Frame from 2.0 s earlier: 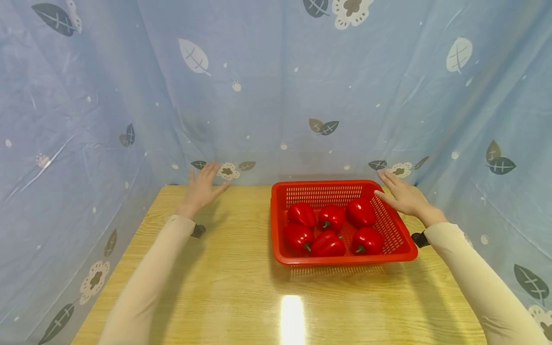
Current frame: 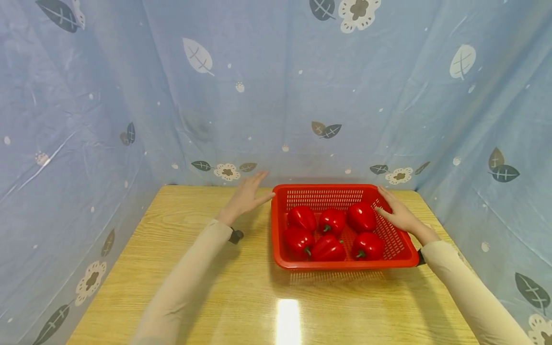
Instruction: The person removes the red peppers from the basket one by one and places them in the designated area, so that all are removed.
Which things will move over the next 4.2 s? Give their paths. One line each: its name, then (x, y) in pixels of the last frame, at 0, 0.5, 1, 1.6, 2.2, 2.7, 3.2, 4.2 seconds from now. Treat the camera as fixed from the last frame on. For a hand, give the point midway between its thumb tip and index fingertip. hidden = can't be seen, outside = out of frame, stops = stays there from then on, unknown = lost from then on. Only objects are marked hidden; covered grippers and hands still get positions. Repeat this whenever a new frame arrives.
left hand: (272, 182) (279, 182) (286, 185) (293, 190) (298, 196) (304, 201) (306, 205) (304, 216)

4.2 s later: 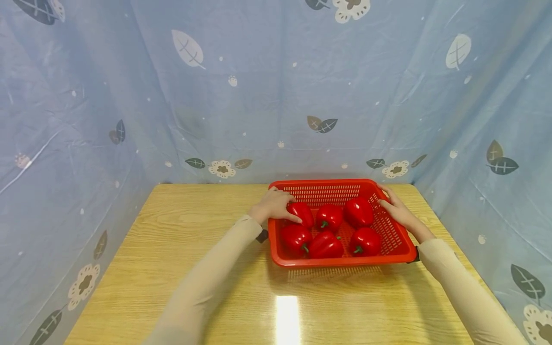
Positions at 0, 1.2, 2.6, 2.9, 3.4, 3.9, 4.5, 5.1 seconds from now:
red bell pepper: (300, 214) (302, 213) (301, 207) (301, 204) (299, 202) (297, 199) (290, 194) (278, 190)
left hand: (301, 212) (302, 210) (302, 204) (301, 202) (298, 199) (295, 198) (287, 193) (275, 190)

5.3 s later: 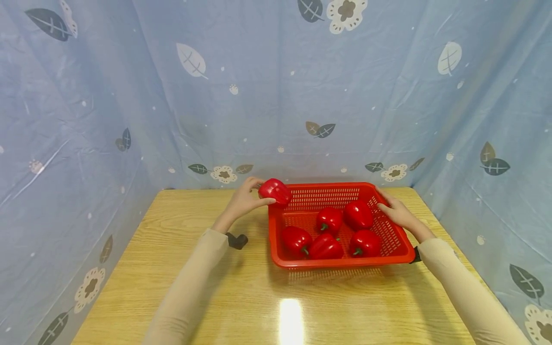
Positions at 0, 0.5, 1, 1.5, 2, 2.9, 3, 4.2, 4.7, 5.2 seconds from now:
red bell pepper: (275, 193) (268, 191) (257, 192) (251, 195) (244, 199) (225, 203) (223, 204) (201, 211) (193, 209) (192, 210)
left hand: (272, 193) (265, 192) (255, 192) (249, 196) (241, 199) (221, 204) (218, 205) (195, 211) (187, 210) (186, 210)

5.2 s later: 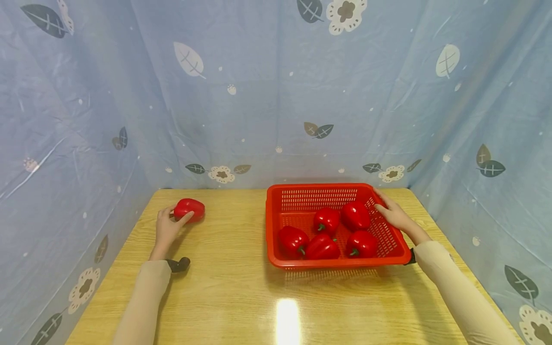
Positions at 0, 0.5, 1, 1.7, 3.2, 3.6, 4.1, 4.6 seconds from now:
left hand: (183, 210) (181, 210) (182, 210) (182, 204) (205, 199) (214, 200) (226, 201) (237, 201)

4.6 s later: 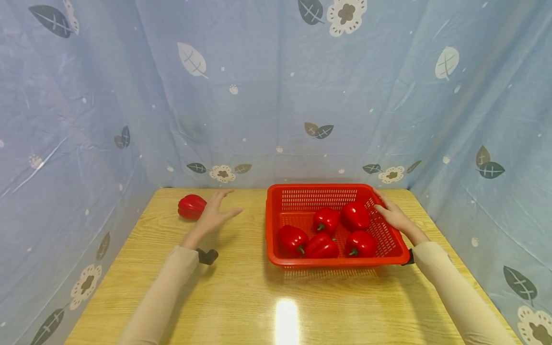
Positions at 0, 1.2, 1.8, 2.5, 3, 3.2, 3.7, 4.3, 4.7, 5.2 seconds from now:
left hand: (238, 200) (263, 202) (275, 208) (288, 217) (296, 224) (297, 226) (298, 233) (297, 240) stops

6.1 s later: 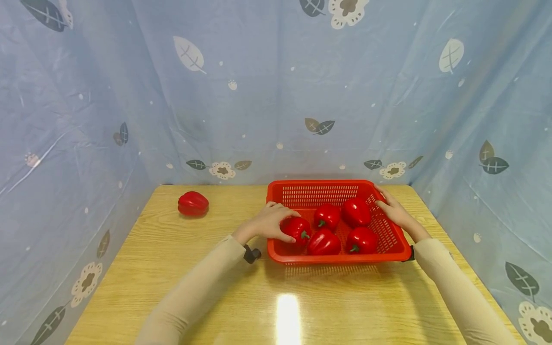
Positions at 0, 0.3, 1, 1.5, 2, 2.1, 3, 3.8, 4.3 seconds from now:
red bell pepper: (296, 230) (297, 227) (300, 222) (299, 212) (291, 202) (289, 199) (267, 187) (253, 191) (246, 196)
left hand: (299, 230) (300, 226) (301, 220) (298, 211) (288, 201) (286, 199) (262, 189) (249, 192) (242, 198)

